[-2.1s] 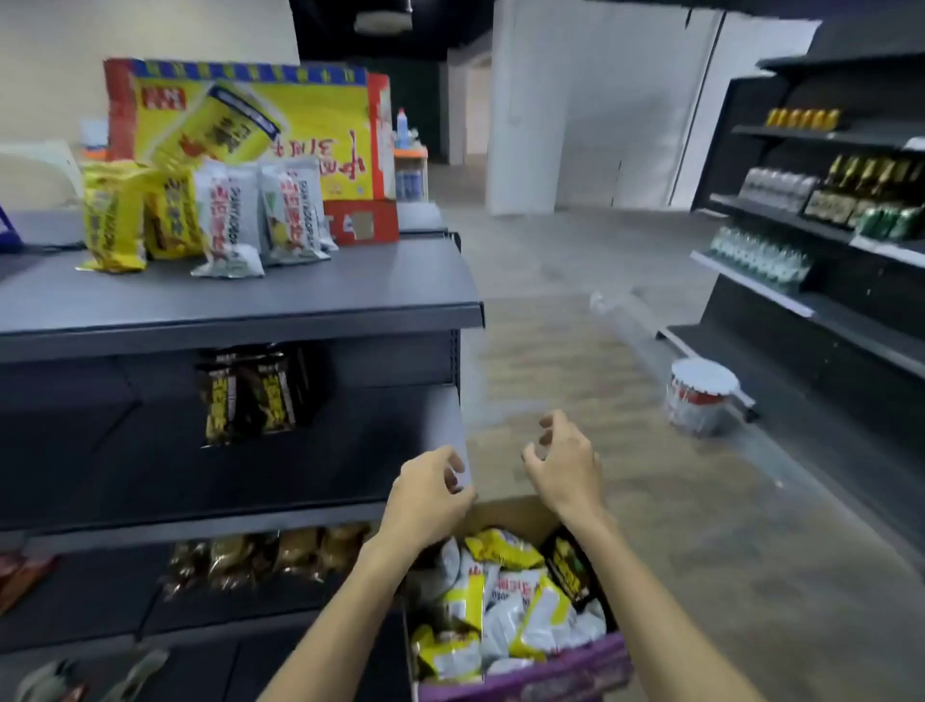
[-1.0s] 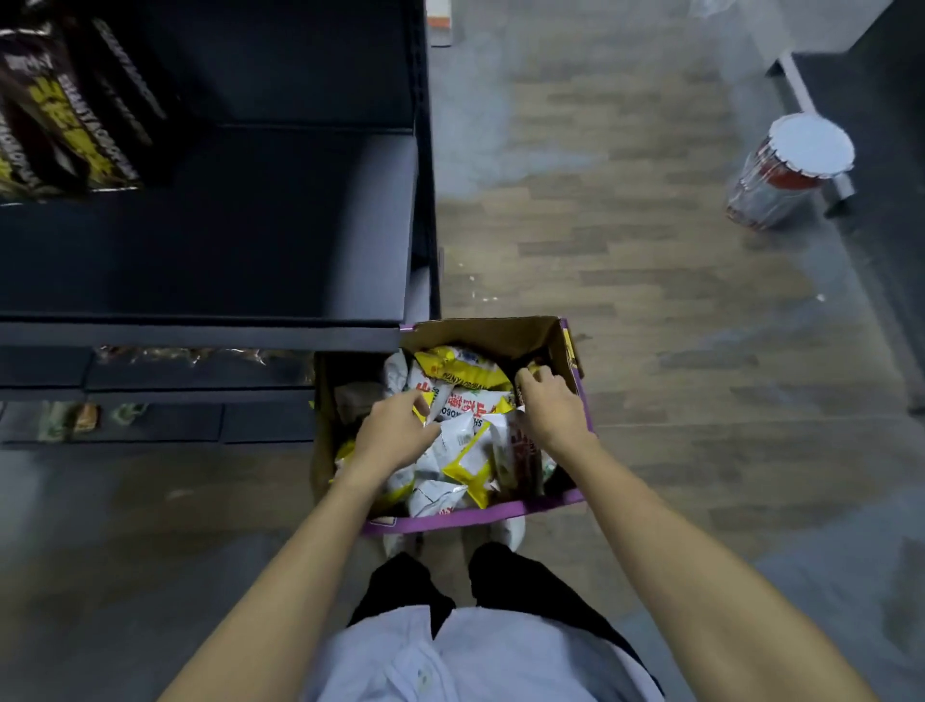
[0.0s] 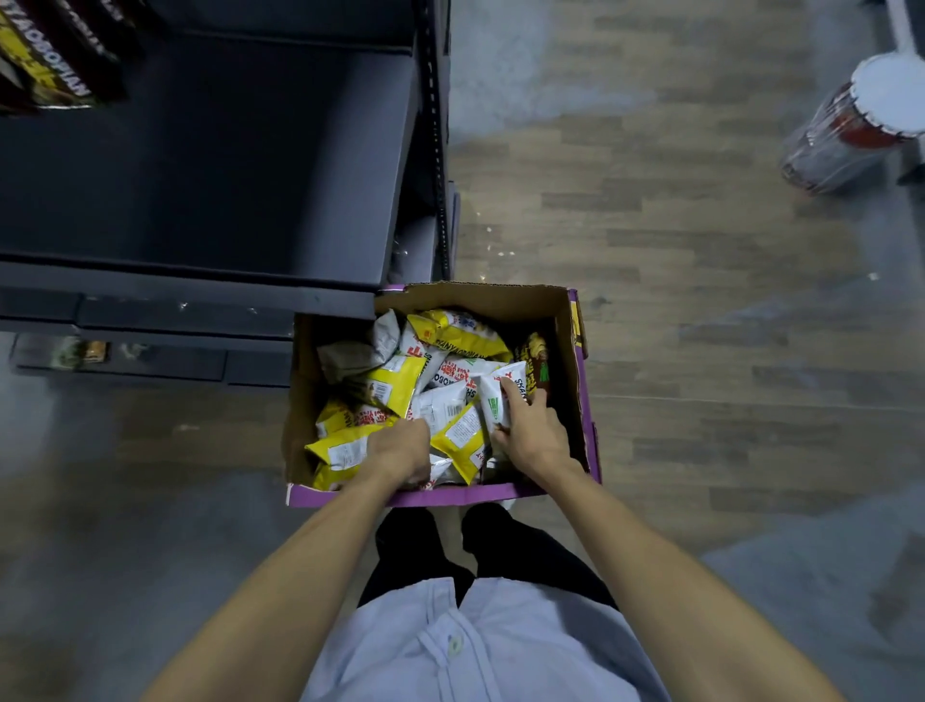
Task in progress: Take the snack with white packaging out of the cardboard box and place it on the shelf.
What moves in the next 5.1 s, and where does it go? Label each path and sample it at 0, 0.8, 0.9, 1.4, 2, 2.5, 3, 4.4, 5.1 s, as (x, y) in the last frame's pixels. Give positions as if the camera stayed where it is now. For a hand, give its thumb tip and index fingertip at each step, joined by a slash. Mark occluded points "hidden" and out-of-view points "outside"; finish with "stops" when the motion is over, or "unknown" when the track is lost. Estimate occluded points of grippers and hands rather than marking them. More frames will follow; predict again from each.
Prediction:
white snack bag: (438, 469) (420, 424) (431, 403) (432, 384) (445, 385) (447, 389) (431, 411) (191, 531) outside
white snack bag: (502, 405) (508, 389) (509, 392) (500, 386) (499, 388) (502, 393) (508, 399) (285, 561) outside
left hand: (416, 459)/(417, 450) (405, 387)/(428, 385) (411, 357)/(431, 350) (438, 407)/(431, 346) (457, 422)/(440, 351) (466, 421)/(443, 362) (454, 447)/(426, 385) (238, 577)/(180, 477) outside
right hand: (496, 426)/(506, 377) (497, 417)/(516, 366) (496, 420)/(515, 369) (486, 412)/(503, 360) (485, 408)/(502, 357) (482, 423)/(506, 367) (491, 427)/(509, 366) (284, 570)/(312, 494) outside

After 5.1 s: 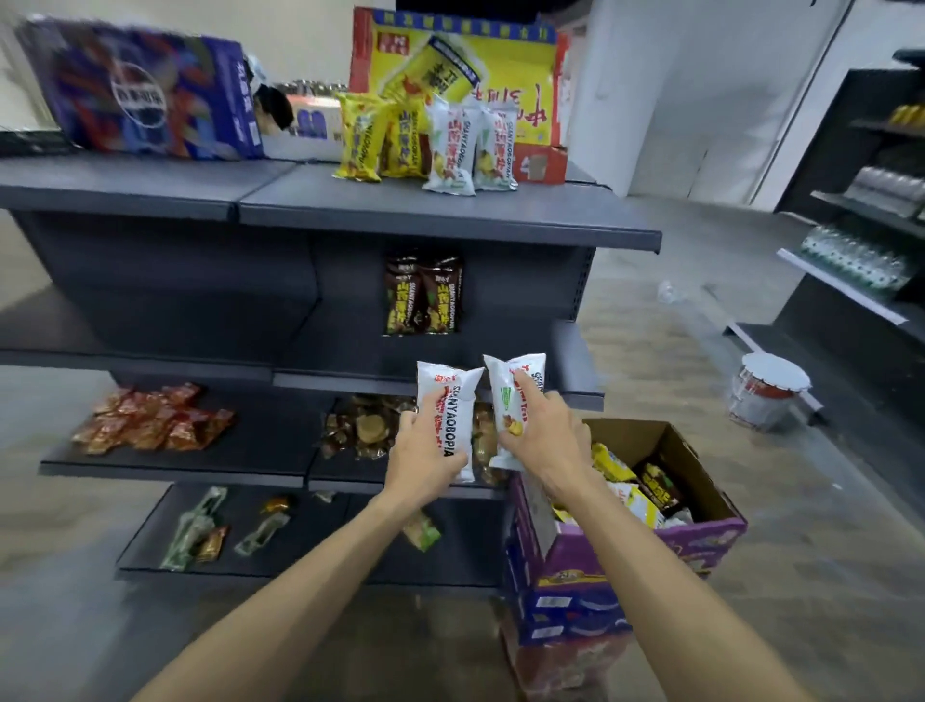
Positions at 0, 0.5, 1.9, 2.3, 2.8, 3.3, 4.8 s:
white snack bag: (448, 417) (366, 176) (459, 140) (456, 144) (453, 141) (443, 135) (515, 171)
white snack bag: (516, 405) (471, 186) (497, 153) stops
left hand: (464, 449)/(446, 381) (396, 213)/(367, 141) (469, 176)/(451, 128) (470, 182)/(450, 135) (468, 182)/(448, 143) (451, 185)/(449, 145) (715, 320)/(720, 299)
right hand: (502, 426)/(520, 368) (442, 207)/(472, 140) (479, 173)/(503, 126) (477, 173)/(502, 126) (480, 168)/(510, 120) (496, 172)/(519, 144) (764, 307)/(788, 287)

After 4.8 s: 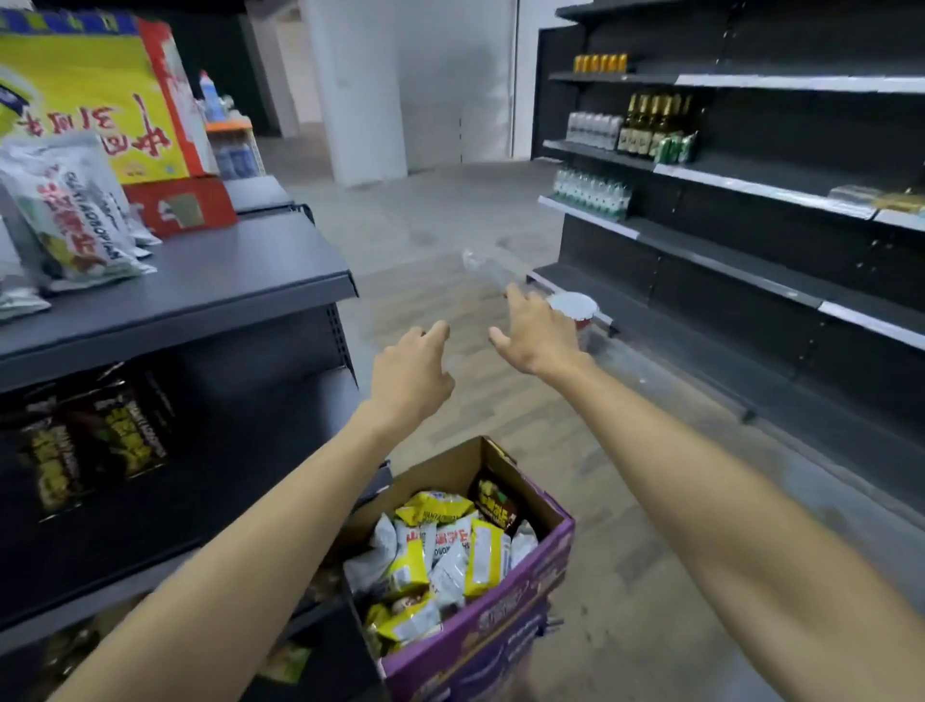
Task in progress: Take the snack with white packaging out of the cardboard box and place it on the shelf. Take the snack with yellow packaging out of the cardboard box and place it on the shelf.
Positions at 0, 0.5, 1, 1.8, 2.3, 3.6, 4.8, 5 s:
yellow snack bag: (409, 620) (409, 620) (409, 620) (406, 604) (417, 611) (429, 533) (419, 534) (421, 539)
yellow snack bag: (486, 557) (486, 557) (486, 557) (479, 532) (490, 537) (495, 535) (477, 532) (486, 529)
left hand: (444, 366)/(441, 338) (424, 536)/(418, 518) (437, 572)/(427, 548) (435, 580)/(422, 577) (418, 603)/(406, 587) (423, 546)/(424, 511) (438, 533)/(406, 520) (436, 530)/(413, 524)
right hand: (492, 327)/(509, 293) (473, 477)/(484, 459) (476, 527)/(487, 506) (485, 547)/(496, 520) (499, 533)/(511, 520) (496, 543)/(484, 518) (485, 537)/(455, 531) (485, 542)/(460, 535)

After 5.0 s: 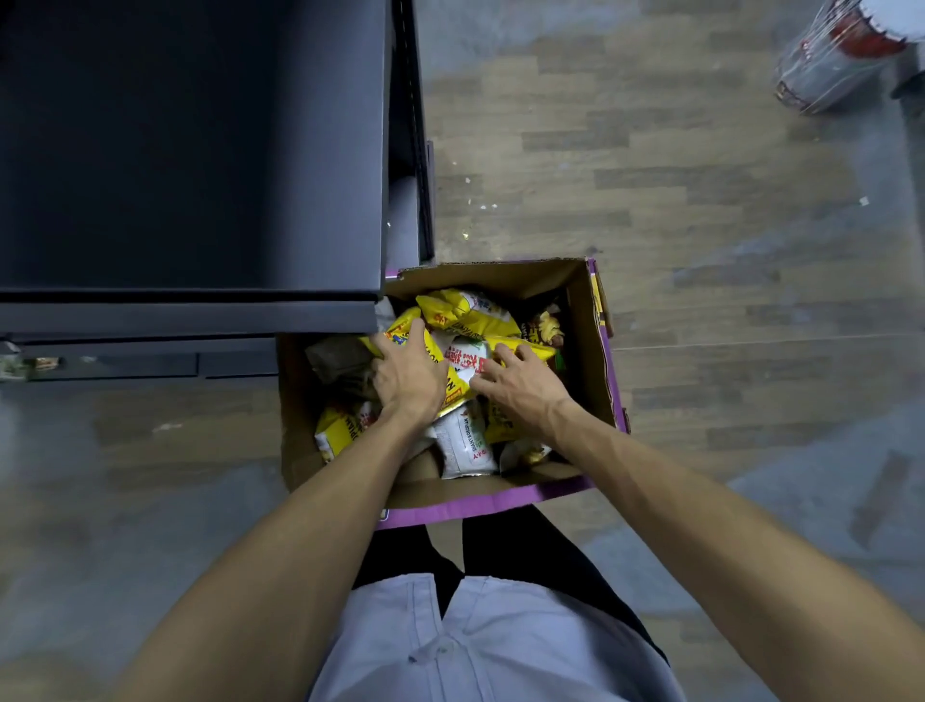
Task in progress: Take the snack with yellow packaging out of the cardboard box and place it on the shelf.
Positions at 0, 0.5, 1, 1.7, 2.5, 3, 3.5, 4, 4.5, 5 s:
yellow snack bag: (421, 362) (432, 379) (433, 388) (422, 359) (418, 361) (418, 374) (400, 403) (320, 511) outside hidden
yellow snack bag: (516, 382) (503, 370) (506, 368) (497, 376) (492, 375) (491, 390) (480, 406) (422, 493) outside hidden
left hand: (446, 360)/(420, 334) (412, 384)/(431, 352) (455, 406)/(433, 358) (431, 405)/(425, 332) (405, 389)/(429, 328) (420, 418)/(422, 354) (413, 431)/(405, 362) (339, 559)/(310, 467) outside unknown
right hand: (504, 402)/(478, 372) (540, 380)/(534, 361) (496, 390)/(515, 345) (465, 403)/(498, 348) (457, 401)/(498, 344) (477, 411)/(506, 356) (457, 421)/(510, 360) (391, 533)/(453, 454) outside unknown

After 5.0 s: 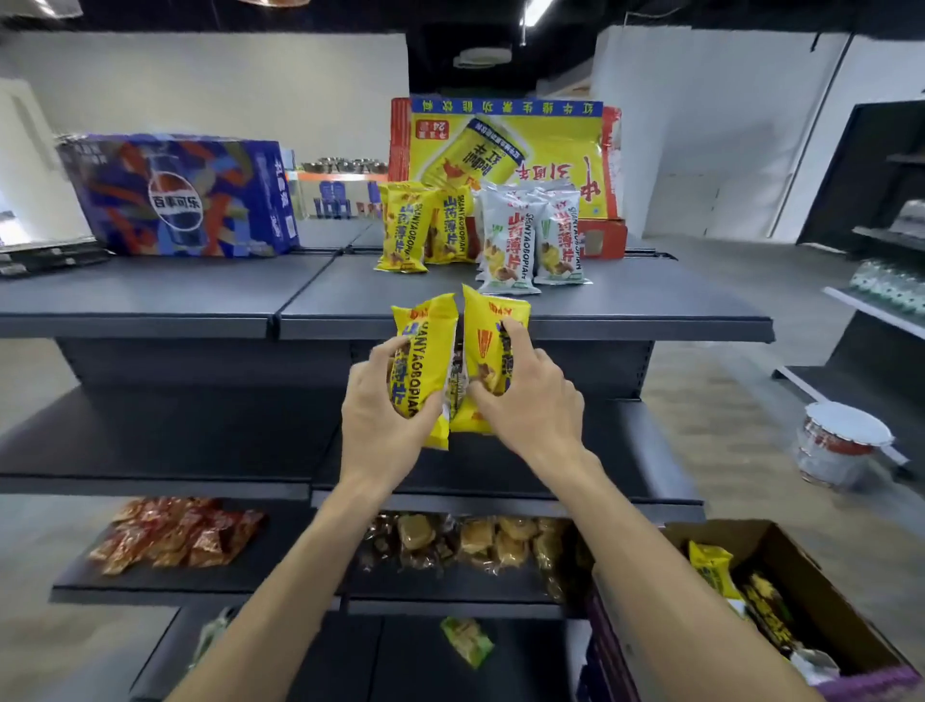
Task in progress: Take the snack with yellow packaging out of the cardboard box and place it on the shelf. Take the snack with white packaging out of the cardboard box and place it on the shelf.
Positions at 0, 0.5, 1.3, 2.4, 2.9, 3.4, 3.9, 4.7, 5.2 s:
yellow snack bag: (423, 368) (384, 238) (399, 233) (406, 239) (399, 233) (397, 231) (397, 231) hidden hidden
yellow snack bag: (490, 358) (441, 229) (452, 231) (453, 230) (445, 229) (447, 230) (447, 230) hidden hidden
left hand: (441, 396)/(411, 342) (386, 260)/(361, 210) (410, 245)/(386, 212) (416, 255)/(390, 216) (391, 268)/(384, 234) (401, 264)/(393, 237) (677, 306)/(666, 276) (786, 595)/(769, 576) (718, 635)/(702, 622)
right hand: (476, 372)/(510, 313) (420, 239)/(444, 186) (434, 237)/(451, 197) (430, 244)/(449, 198) (436, 255)/(448, 225) (460, 256)/(468, 236) (719, 317)/(730, 290) (868, 530)/(882, 511) (781, 607)/(792, 596)

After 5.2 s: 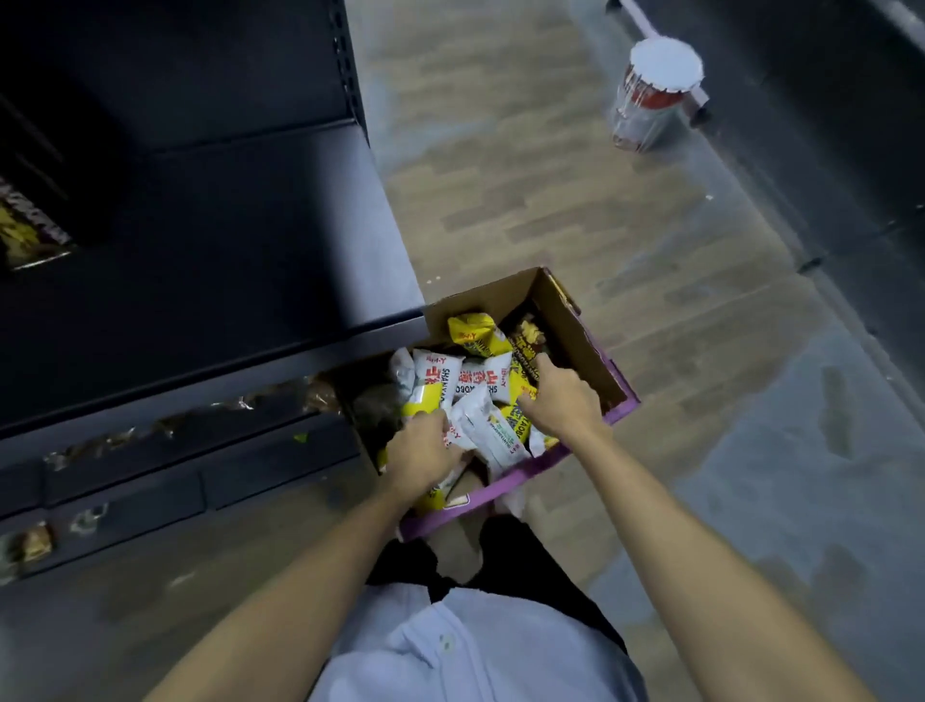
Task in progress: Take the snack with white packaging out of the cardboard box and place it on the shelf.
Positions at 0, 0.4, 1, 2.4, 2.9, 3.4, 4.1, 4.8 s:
white snack bag: (457, 433) (457, 433) (465, 428) (464, 418) (473, 402) (437, 390) (444, 410) (467, 383)
white snack bag: (491, 431) (491, 431) (501, 398) (527, 396) (523, 368) (523, 381) (524, 391) (540, 361)
left hand: (456, 445)/(445, 430) (441, 439)/(431, 434) (444, 441)/(437, 437) (464, 426)/(465, 418) (468, 355)/(467, 356) (438, 411)/(438, 371) (445, 440)/(435, 399) (467, 415)/(451, 369)
right hand: (523, 394)/(539, 373) (505, 415)/(512, 404) (494, 397)/(518, 389) (531, 407)/(523, 384) (549, 386)/(523, 352) (528, 397)/(526, 356) (514, 402)/(529, 360) (526, 383)/(544, 323)

